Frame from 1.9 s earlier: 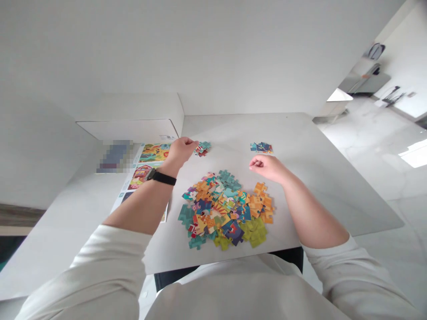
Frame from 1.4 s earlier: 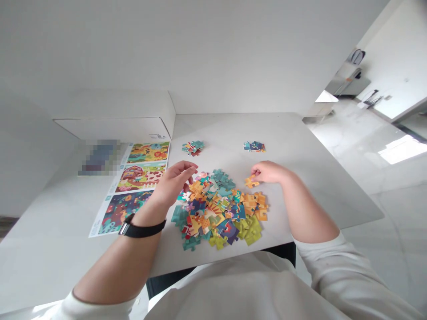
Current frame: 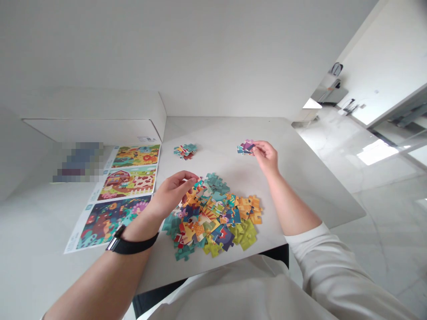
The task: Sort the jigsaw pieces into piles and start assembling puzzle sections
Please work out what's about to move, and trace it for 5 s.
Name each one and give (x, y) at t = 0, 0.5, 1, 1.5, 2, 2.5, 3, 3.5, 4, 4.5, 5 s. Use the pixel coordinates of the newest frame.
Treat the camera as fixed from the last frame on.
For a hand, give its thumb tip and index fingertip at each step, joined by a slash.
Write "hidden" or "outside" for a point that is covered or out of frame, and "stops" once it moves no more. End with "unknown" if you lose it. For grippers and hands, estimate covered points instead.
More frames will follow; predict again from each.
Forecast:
cream and pink puzzle piece: hidden hidden (226, 181) (218, 176) (205, 172) (190, 148) (187, 150) (187, 150) (187, 150) hidden hidden
yellow-green and peach puzzle piece: hidden hidden hidden hidden hidden (223, 182) (222, 179) (214, 173) (211, 175) (188, 153) (194, 151)
left hand: (198, 179)/(196, 182) (200, 180)/(199, 182) (197, 179)/(197, 179) (201, 179)/(201, 181) (198, 177)/(195, 183) (187, 147)/(187, 152) (193, 154)/(187, 163) (203, 176)/(205, 184) (205, 177)/(202, 184) (185, 153)/(181, 159) (187, 151)/(188, 149)
right hand: (252, 147)/(252, 145) (251, 152)/(249, 151) (223, 180)/(222, 174) (223, 175)/(221, 176) (224, 177)/(216, 171) (218, 187)/(217, 178) (216, 186)/(217, 177) (223, 175)/(223, 178) (221, 179)/(219, 182) (223, 177)/(217, 176) (226, 174)/(219, 172)

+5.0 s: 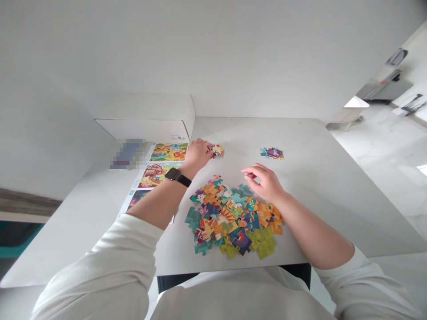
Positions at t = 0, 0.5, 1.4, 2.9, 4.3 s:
cream and dark purple puzzle piece: hidden (248, 181) (246, 177) (275, 153) (275, 153)
left hand: (211, 150)/(212, 148) (213, 156)/(221, 149) (224, 175)/(225, 173) (222, 175)/(222, 179) (231, 186)/(225, 188)
right hand: (247, 176)/(240, 174) (247, 183)/(241, 180) (252, 177)/(250, 177) (252, 179)/(248, 173) (243, 187)/(236, 178)

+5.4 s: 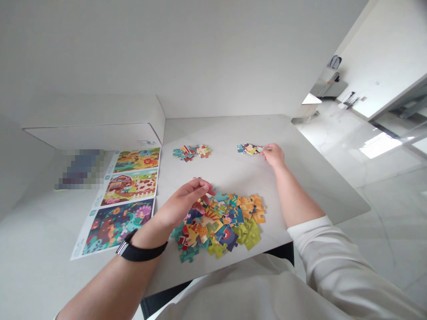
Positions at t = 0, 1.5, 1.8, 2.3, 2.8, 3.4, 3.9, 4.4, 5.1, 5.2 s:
light turquoise puzzle piece: hidden (217, 188) (190, 156) (180, 152) stops
lime green puzzle piece with blue patch: hidden hidden hidden hidden (214, 199) (206, 183) (209, 182) (204, 178) (229, 152) (247, 143)
left hand: (212, 187)/(210, 191) (215, 189)/(211, 191) (191, 160)/(186, 163) (186, 153)/(182, 153) (206, 183)/(207, 183) (209, 184)/(202, 186) (209, 185)/(206, 191) (208, 183)/(205, 189) (202, 180)/(201, 185) (201, 179)/(201, 185)
right hand: (263, 150)/(263, 148) (218, 187)/(223, 183) (222, 184)/(222, 181) (222, 192)/(219, 188) (219, 190)/(220, 188) (220, 181)/(222, 182) (221, 176)/(225, 180) (218, 182)/(221, 186) (236, 158)/(239, 162) (250, 146)/(253, 152)

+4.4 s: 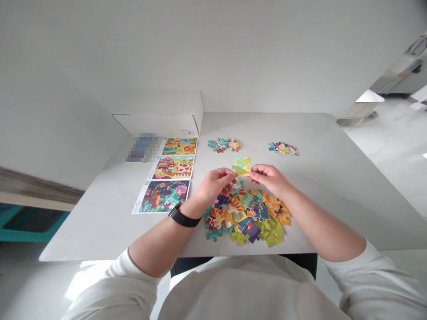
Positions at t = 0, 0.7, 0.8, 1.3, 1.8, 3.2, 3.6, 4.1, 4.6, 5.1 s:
lime green puzzle piece with blue patch: (242, 166) (265, 146) (284, 140) (302, 142) (301, 148) (296, 151) stops
teal and orange patterned puzzle piece: hidden hidden hidden hidden hidden (255, 176) (245, 180) (235, 167) (231, 165) (211, 145)
orange and blue puzzle piece: hidden hidden hidden hidden hidden (259, 185) (252, 186) (252, 182) (256, 166) (258, 162)
left hand: (239, 174)/(234, 179) (234, 170)/(231, 175) (233, 169)/(231, 175) (235, 169)/(231, 176) (235, 170)/(231, 176) (236, 172)/(233, 173) (242, 182)/(240, 183) (232, 169)/(227, 172) (228, 165)/(224, 168) (209, 149)/(204, 148)
right hand: (248, 174)/(250, 179) (268, 154)/(270, 159) (284, 144)/(286, 151) (304, 146)/(304, 152) (300, 149)/(300, 157) (257, 176)/(258, 175) (248, 180)/(250, 179) (254, 181)/(252, 180) (261, 168)/(261, 167) (260, 166)/(260, 162)

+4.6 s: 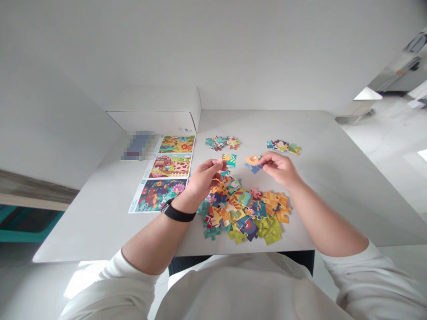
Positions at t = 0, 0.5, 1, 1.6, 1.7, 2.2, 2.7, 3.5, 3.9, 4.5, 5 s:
teal and orange patterned puzzle piece: (229, 163) (208, 143) (202, 148) (206, 150) stops
orange and blue puzzle piece: (254, 164) (257, 160) (284, 144) (293, 148) stops
white and turquoise puzzle piece: hidden hidden hidden hidden hidden hidden (236, 181) (235, 167) (237, 166) (233, 169) (236, 169)
left hand: (226, 163)/(222, 166) (206, 147)/(201, 145) (200, 152)/(198, 150) (212, 156)/(211, 151) (216, 160)/(215, 153) (218, 172)/(217, 170) (220, 181)/(218, 177) (236, 174)/(228, 175) (235, 172)/(229, 175) (237, 177)/(230, 177) (233, 173)/(227, 176)
right hand: (259, 166)/(259, 165) (258, 164)/(258, 160) (288, 145)/(289, 142) (297, 149)/(297, 148) (297, 150)/(296, 149) (263, 167)/(261, 165) (234, 186)/(236, 179) (241, 173)/(240, 172) (241, 172)/(243, 175) (240, 174)/(241, 178) (244, 167)/(246, 174)

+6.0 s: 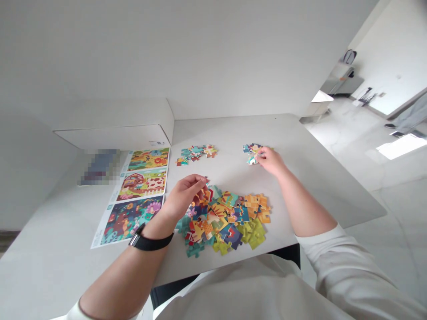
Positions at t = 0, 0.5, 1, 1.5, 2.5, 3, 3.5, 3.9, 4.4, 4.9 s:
dark teal puzzle piece: hidden hidden (193, 184) (187, 177) (201, 171) (192, 161) (187, 156) stops
red, orange and white puzzle piece: (208, 193) (208, 193) (208, 193) (216, 190) (220, 175) (222, 173) (233, 159) (250, 143) (259, 155) (264, 156)
left hand: (209, 179)/(206, 185) (201, 176)/(200, 181) (198, 189)/(195, 186) (194, 180)/(190, 178) (191, 175)/(191, 174) (183, 167)/(183, 165) (181, 163)/(182, 161) (195, 178)/(197, 176) (195, 181)/(196, 179) (192, 182)/(195, 181)
right hand: (256, 157)/(257, 155) (257, 162)/(255, 162) (228, 185)/(224, 179) (219, 186)/(222, 185) (227, 173)/(229, 173) (228, 170)/(231, 171) (238, 158)/(242, 160) (254, 147)/(257, 148) (262, 158)/(266, 155) (262, 158)/(264, 158)

